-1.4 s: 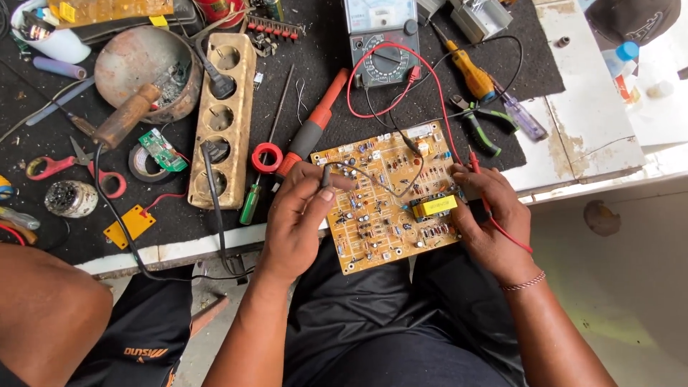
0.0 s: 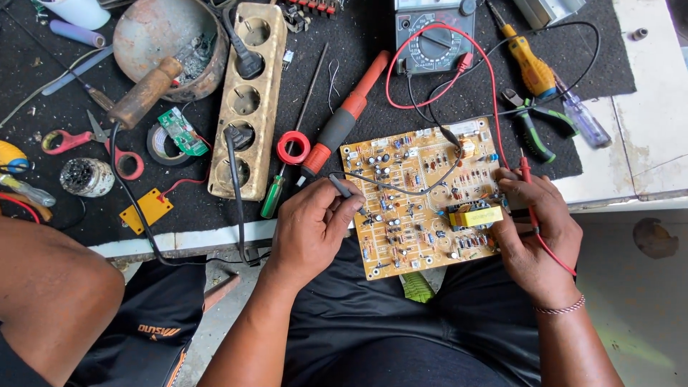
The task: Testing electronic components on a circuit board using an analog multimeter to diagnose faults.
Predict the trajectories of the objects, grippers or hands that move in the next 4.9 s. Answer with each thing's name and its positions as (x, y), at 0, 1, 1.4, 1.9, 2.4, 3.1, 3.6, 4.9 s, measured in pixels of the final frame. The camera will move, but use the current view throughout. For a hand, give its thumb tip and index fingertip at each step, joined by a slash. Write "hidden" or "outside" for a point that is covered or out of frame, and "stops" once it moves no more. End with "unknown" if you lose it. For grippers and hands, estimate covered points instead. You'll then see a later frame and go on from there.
black multimeter probe: (344, 190) (334, 214) (337, 216) (350, 212) (350, 210) (354, 211) stops
red multimeter probe: (526, 175) (527, 177) (529, 175) (529, 174) (538, 288) (432, 251) stops
left hand: (358, 199)/(354, 194) (360, 219)/(356, 210) (361, 219)/(356, 212) (368, 215)/(368, 206) stops
right hand: (502, 217)/(504, 186) (502, 212)/(505, 188) (503, 212)/(505, 188) (498, 206)/(506, 181) (510, 282)/(495, 245) (440, 277)/(429, 258) (441, 272)/(428, 255) (444, 272)/(430, 253)

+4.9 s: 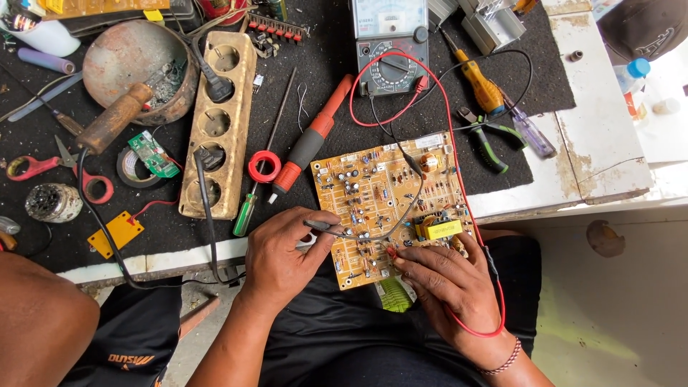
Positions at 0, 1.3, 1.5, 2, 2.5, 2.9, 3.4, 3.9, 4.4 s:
red multimeter probe: (397, 257) (401, 262) (399, 263) (404, 262) (401, 266) (402, 266) (403, 261) (471, 202) (454, 197)
right hand: (410, 279)/(395, 262) (417, 286)/(400, 270) (417, 286)/(400, 270) (420, 288)/(405, 269) (419, 290)/(401, 274) (420, 289)/(401, 272) (422, 290)/(407, 268) (441, 248)/(451, 210) (424, 242)/(431, 210)

